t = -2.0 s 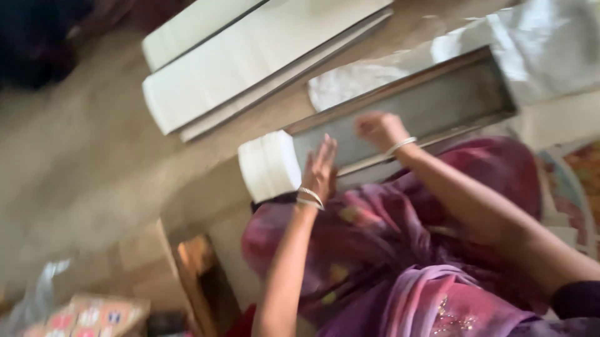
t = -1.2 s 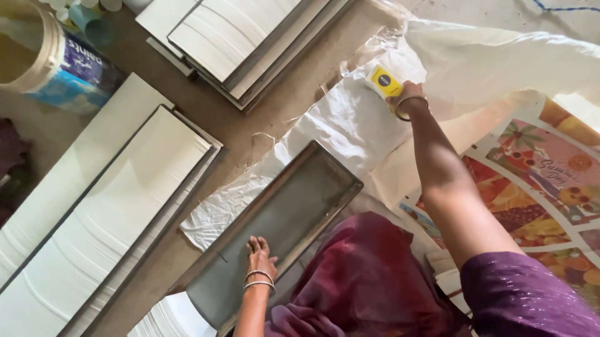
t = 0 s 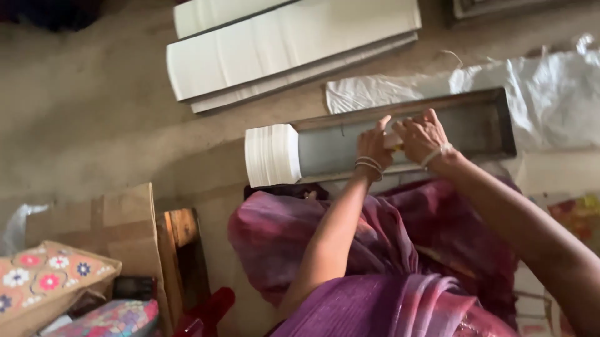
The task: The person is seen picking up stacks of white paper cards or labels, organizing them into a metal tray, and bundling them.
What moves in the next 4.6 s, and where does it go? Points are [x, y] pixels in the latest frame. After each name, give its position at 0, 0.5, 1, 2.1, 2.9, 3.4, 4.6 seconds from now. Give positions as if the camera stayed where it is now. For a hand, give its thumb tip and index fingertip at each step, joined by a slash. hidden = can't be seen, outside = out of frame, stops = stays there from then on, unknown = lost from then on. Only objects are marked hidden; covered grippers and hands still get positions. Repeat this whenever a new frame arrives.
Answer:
thin stack of yellow-printed cards: [395, 139] [379, 144] [370, 133] [360, 146] [325, 132] [326, 133] hidden
left hand: [390, 149]/[386, 115] [361, 150]/[367, 130] [350, 143]/[353, 124] [360, 148]/[352, 138] [289, 140]/[290, 125] [321, 154]/[321, 122] [326, 161]/[324, 129]
right hand: [399, 142]/[388, 126] [398, 143]/[389, 127] [390, 137]/[388, 122] [370, 142]/[367, 129] [329, 155]/[340, 139] [331, 162]/[335, 137] [404, 133]/[405, 108]

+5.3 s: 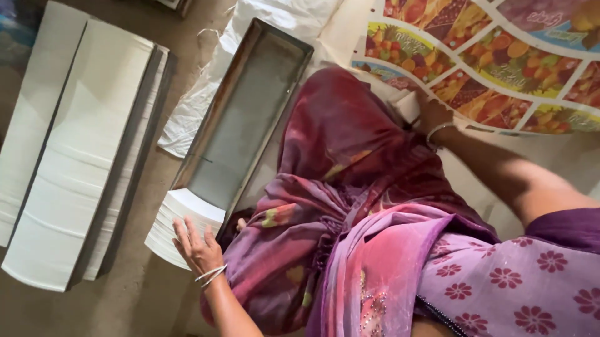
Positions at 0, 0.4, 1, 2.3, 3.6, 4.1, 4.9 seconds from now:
long metal tray: [239, 136] [239, 136] [239, 136] [78, 108] [67, 131] stops
row of curved white paper cards: [183, 227] [183, 227] [183, 227] [6, 280] [6, 272] stops
rubber-banded bundle of cards: [405, 103] [307, 92] [220, 191] [41, 212] [10, 223] stops
left hand: [209, 226]/[188, 216] [171, 247]/[153, 249] [168, 259]/[173, 265] outside/[14, 283] [225, 271]/[213, 271] [186, 312]/[187, 313] [386, 258]/[383, 233]
right hand: [406, 113]/[416, 80] [294, 108]/[293, 84] [276, 93]/[273, 63] outside [297, 140]/[295, 138] [312, 99]/[312, 91] [491, 82]/[459, 62]

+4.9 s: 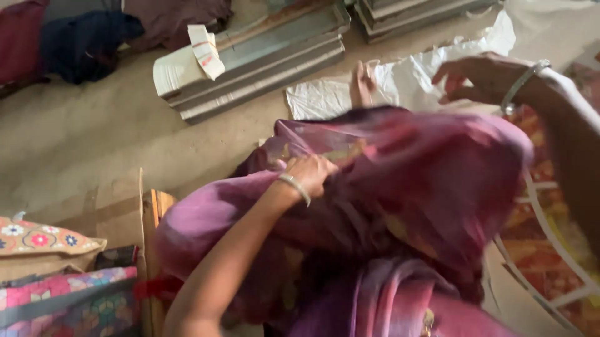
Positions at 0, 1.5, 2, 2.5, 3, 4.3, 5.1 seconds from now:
left hand: [317, 186]/[330, 174] [314, 114]/[321, 102] [298, 59]/[314, 57] outside [236, 47]/[240, 52] [358, 131]/[361, 133] unknown
right hand: [445, 98]/[436, 83] [383, 100]/[382, 96] [422, 273]/[420, 260] [329, 286]/[335, 286] [207, 239]/[210, 243] [485, 247]/[489, 248] [564, 283]/outside

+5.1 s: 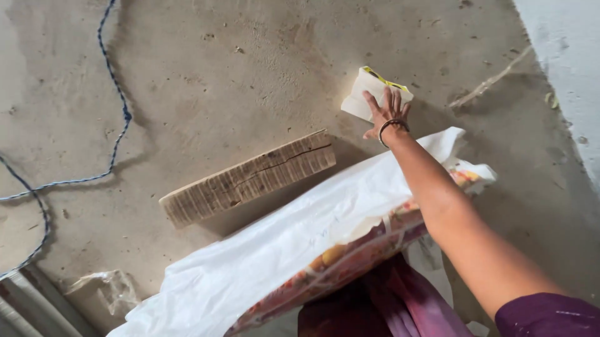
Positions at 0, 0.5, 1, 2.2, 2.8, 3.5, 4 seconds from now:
thick stack of curved paper cards: [375, 96] [356, 100] [357, 160] hidden hidden hidden hidden
right hand: [366, 137]/[366, 92] [357, 129]/[344, 79] [368, 188]/[364, 121] unknown

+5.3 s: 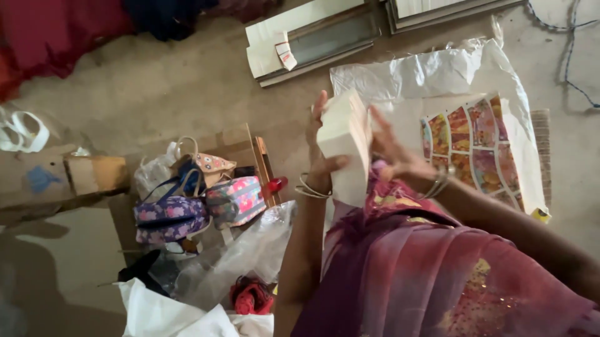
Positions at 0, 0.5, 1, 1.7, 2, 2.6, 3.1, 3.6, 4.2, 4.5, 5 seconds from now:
thick stack of curved paper cards: [347, 145] [331, 94] [291, 78] [314, 105] [328, 101] [333, 97] [332, 101] [331, 104] [333, 99] [338, 99] [334, 108]
left hand: [341, 159]/[324, 95] [338, 91]/[302, 58] [283, 66]/[294, 71] [309, 96]/[312, 102] [329, 97]/[320, 92] [328, 110]/[335, 83] [321, 113]/[336, 89] [320, 114]/[335, 89] [318, 108]/[309, 101] [327, 106]/[318, 107] [333, 111]/[318, 111]
right hand: [382, 172]/[376, 106] [340, 122]/[338, 116] [349, 50]/[348, 54] [339, 102]/[349, 94] [326, 103]/[334, 94] [331, 113]/[332, 94] [331, 115]/[335, 97] [346, 108]/[350, 109] [332, 114]/[329, 90] [331, 112]/[339, 92] [336, 111]/[344, 103]

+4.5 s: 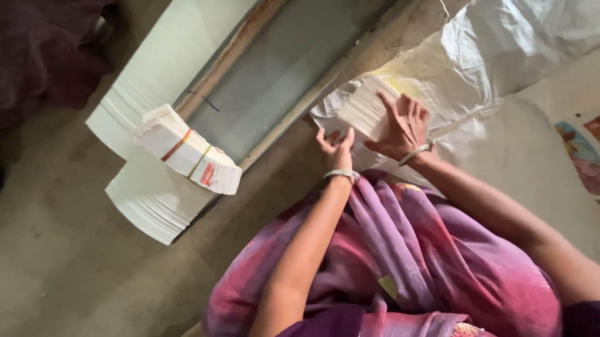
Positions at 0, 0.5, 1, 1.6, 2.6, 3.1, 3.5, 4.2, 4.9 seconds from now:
thick stack of curved paper cards: [377, 112] [366, 122] [364, 123] [349, 136] [351, 131] [358, 133] stops
small stack of curved white cards: hidden hidden hidden [397, 97] [412, 88] stops
left hand: [352, 129]/[328, 127] [366, 127]/[330, 132] [368, 122]/[332, 136] [362, 124]/[330, 135] [358, 144]/[327, 95] [342, 146]/[338, 99] [369, 157]/[324, 102] [372, 152]/[338, 104] [359, 152]/[340, 101]
right hand: [371, 149]/[373, 95] [378, 136]/[387, 103] [376, 138]/[387, 102] [407, 113]/[414, 79] [363, 149]/[350, 114] [382, 141]/[370, 113] [371, 150]/[372, 116] [370, 147]/[354, 122] [366, 152]/[373, 119]

